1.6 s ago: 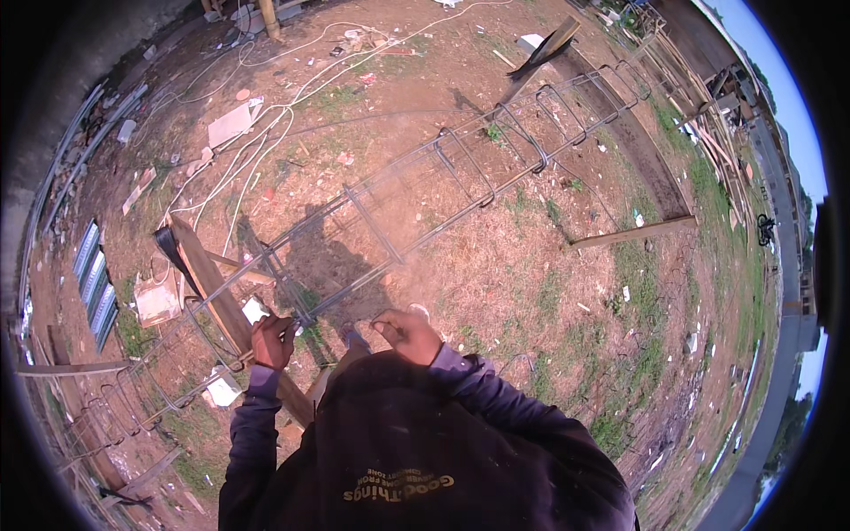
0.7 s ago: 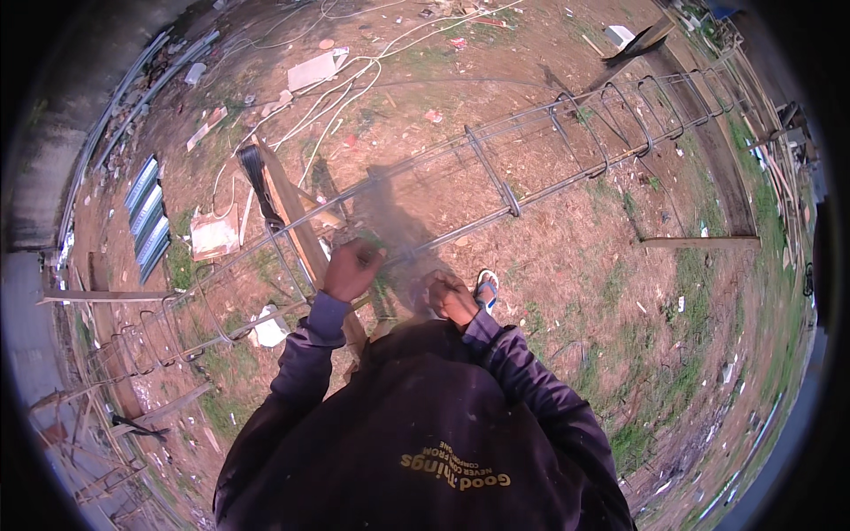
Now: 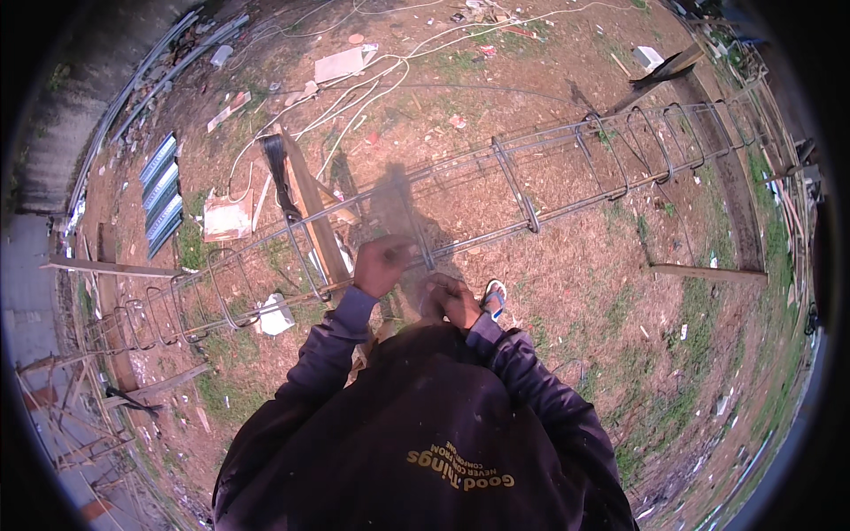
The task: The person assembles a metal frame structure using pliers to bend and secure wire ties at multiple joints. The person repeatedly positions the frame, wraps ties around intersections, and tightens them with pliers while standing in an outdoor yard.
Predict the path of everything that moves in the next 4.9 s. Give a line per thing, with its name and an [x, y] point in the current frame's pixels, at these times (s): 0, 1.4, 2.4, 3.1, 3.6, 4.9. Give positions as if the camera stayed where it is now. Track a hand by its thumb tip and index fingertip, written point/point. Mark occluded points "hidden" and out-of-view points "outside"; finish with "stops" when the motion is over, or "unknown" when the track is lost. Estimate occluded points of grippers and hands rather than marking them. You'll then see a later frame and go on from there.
left hand: [412, 253]/[409, 246] [424, 253]/[411, 264] [432, 247]/[424, 261] [432, 252]/[416, 264] [433, 255]/[416, 264] [356, 319]/[340, 321]
right hand: [429, 285]/[420, 287] [428, 294]/[415, 282] [443, 257]/[455, 242] [448, 278]/[443, 262] [441, 300]/[434, 285] [477, 351]/[475, 347]

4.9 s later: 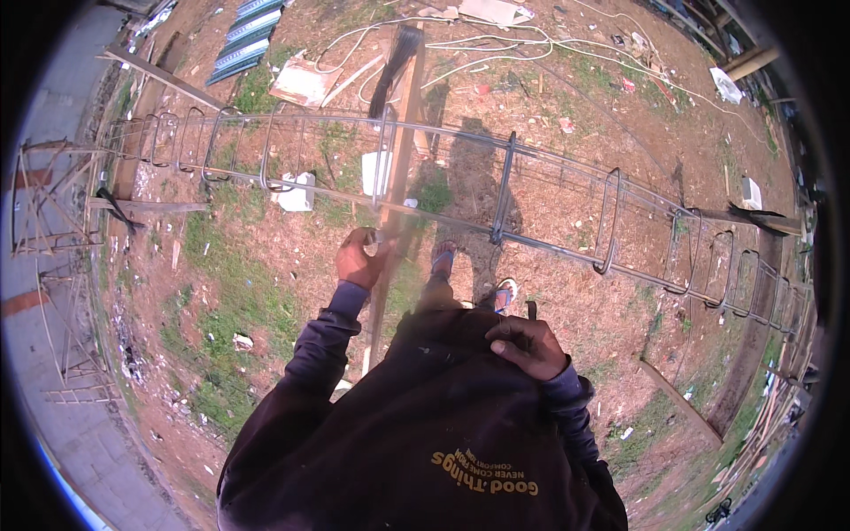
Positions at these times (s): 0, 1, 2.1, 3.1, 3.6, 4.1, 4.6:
pliers with yellow-green handles: [531, 316] [537, 315] [518, 310] [518, 305] [526, 303] [537, 311] [533, 321]
left hand: [389, 244]/[372, 237] [511, 226]/[495, 223] [506, 239]/[485, 242] [511, 228]/[483, 232] [489, 269]/[523, 256] [520, 301]/[540, 291] [535, 308]/[550, 299]
right hand: [495, 345]/[493, 340] [534, 324]/[524, 286] [493, 322]/[499, 311] [498, 332]/[506, 332] [508, 356]/[520, 362] [547, 335]/[567, 320] [534, 335]/[553, 329]

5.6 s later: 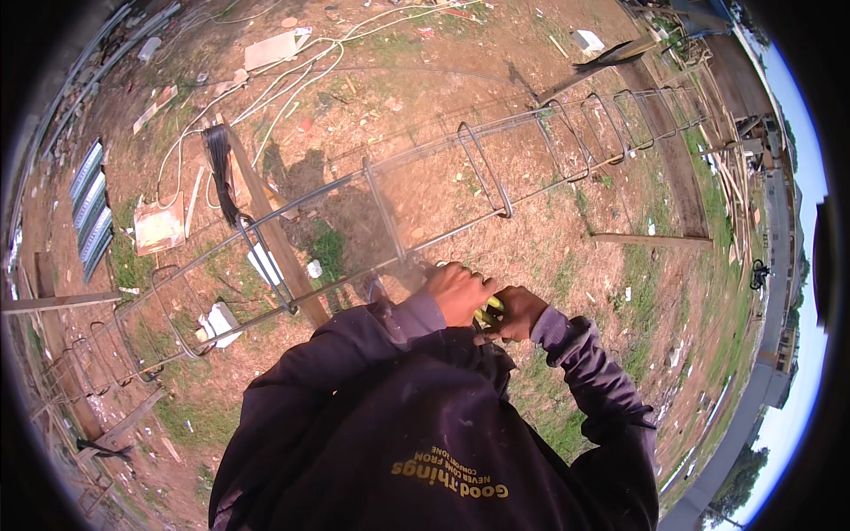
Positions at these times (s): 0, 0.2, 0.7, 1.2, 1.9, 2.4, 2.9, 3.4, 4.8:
pliers with yellow-green handles: [486, 309] [486, 301] [483, 306] [481, 303] [465, 296] [485, 284] [484, 295] [540, 267] [556, 179]
long steel rebar cage: [385, 212] [385, 212] [385, 212] [385, 212] [385, 212] [385, 212] [385, 212] [391, 210] [444, 178]
left hand: [468, 302]/[483, 283] [470, 299]/[481, 277] [475, 299]/[490, 276] [463, 307]/[483, 278] [473, 306]/[467, 290] [485, 268]/[476, 255] [483, 275]/[476, 273] [377, 194]/[381, 209] [458, 160]/[459, 170]
right hand: [482, 342]/[498, 318] [496, 304]/[503, 288] [474, 330]/[489, 325] [479, 334]/[483, 326] [465, 319]/[470, 320] [485, 293]/[480, 296] [503, 309]/[477, 304] [550, 315]/[552, 305] [510, 212]/[491, 197]

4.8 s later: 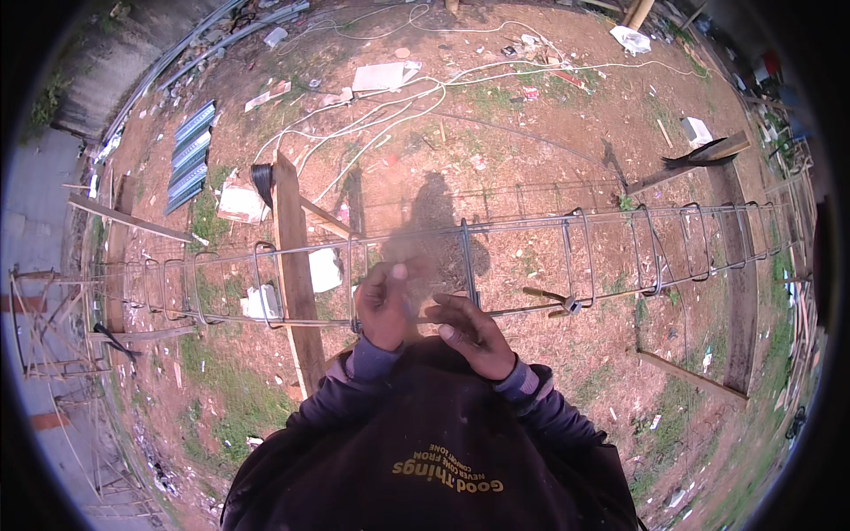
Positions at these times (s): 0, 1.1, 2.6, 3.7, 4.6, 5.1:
long steel rebar cage: [385, 279] [365, 282] stops
left hand: [400, 267]/[411, 273] [344, 251]/[347, 244] [363, 230]/[368, 227] [351, 245]/[361, 231] [355, 244]/[363, 230] [358, 246]/[366, 233]
right hand: [446, 328]/[440, 306] [380, 324]/[379, 317] [354, 275]/[358, 272] [380, 233]/[384, 229] [373, 272]/[364, 256] [369, 247]/[373, 231]

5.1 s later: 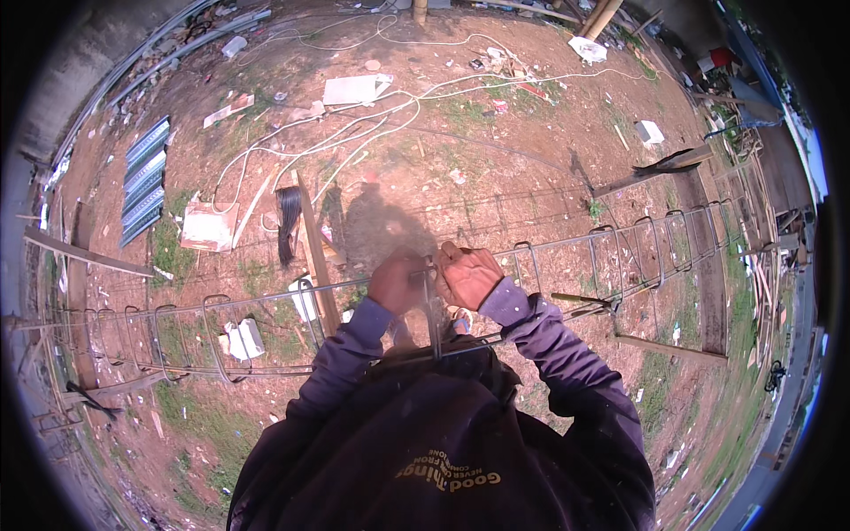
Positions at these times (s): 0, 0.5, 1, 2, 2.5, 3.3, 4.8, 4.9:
pliers with yellow-green handles: [587, 303] [587, 303] [587, 303] [684, 257] [504, 245] [450, 211] [454, 255] [445, 223]
left hand: [417, 277]/[425, 264] [422, 259]/[416, 255] [400, 258]/[401, 247] [413, 275]/[414, 263] [407, 274]/[416, 260] [409, 274]/[411, 253] [503, 227]/[477, 237] [491, 208]/[467, 219]
right hand: [443, 279]/[443, 263] [430, 248]/[423, 244] [421, 270]/[425, 259] [699, 314]/[694, 273] [488, 251]/[495, 227] [449, 200]/[435, 192] [404, 252]/[416, 241] [399, 251]/[407, 235]

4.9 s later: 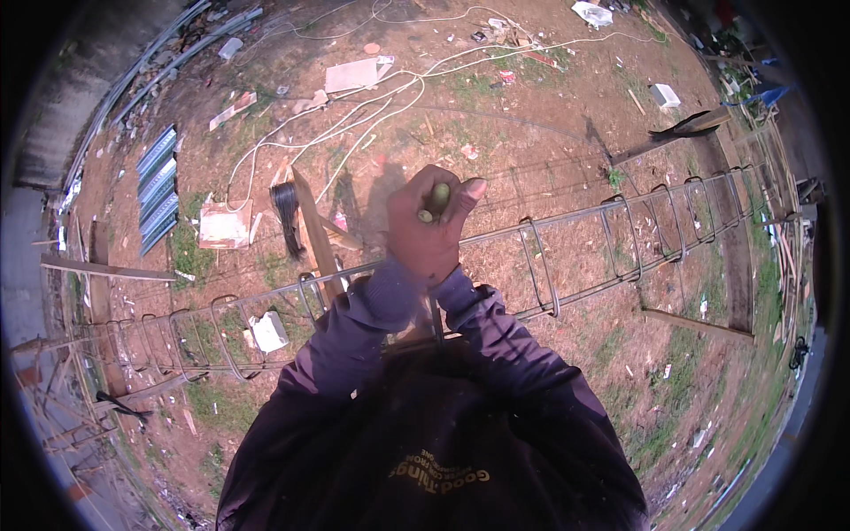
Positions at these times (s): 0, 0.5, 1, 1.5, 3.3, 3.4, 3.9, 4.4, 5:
pliers with yellow-green handles: [434, 206] [424, 180] [414, 182] [395, 175] [396, 224] [395, 234] [424, 261] [495, 382] [358, 398]
left hand: [478, 187]/[454, 200] [469, 123]/[457, 132] [420, 135]/[436, 140] [392, 112]/[390, 123] [330, 188]/[370, 188] [268, 242]/[321, 219] [406, 213]/[390, 230] [444, 396]/[423, 389] [458, 526]/[454, 528]
right hand: [394, 238]/[401, 220] [381, 201]/[398, 190] [375, 217]/[379, 203] [364, 193]/[379, 180] [377, 243]/[370, 224] [401, 244]/[371, 207] [423, 282]/[402, 255] [518, 380]/[487, 366] [369, 377]/[373, 365]

